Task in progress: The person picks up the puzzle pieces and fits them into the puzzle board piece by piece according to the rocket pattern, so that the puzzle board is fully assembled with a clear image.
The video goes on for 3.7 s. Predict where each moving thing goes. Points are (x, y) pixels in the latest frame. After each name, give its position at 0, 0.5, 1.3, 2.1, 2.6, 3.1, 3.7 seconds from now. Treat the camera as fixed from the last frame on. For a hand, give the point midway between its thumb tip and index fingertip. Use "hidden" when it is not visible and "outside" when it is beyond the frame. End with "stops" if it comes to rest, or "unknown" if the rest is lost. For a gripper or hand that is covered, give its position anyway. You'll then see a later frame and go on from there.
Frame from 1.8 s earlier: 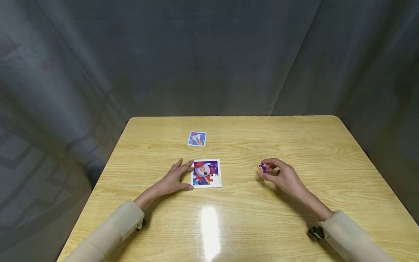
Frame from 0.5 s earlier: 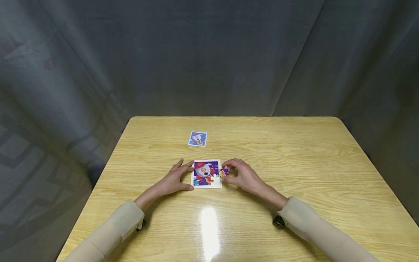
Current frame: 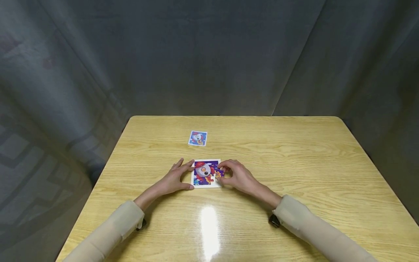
purple and orange puzzle piece: (220, 173) (218, 175) (214, 179) stops

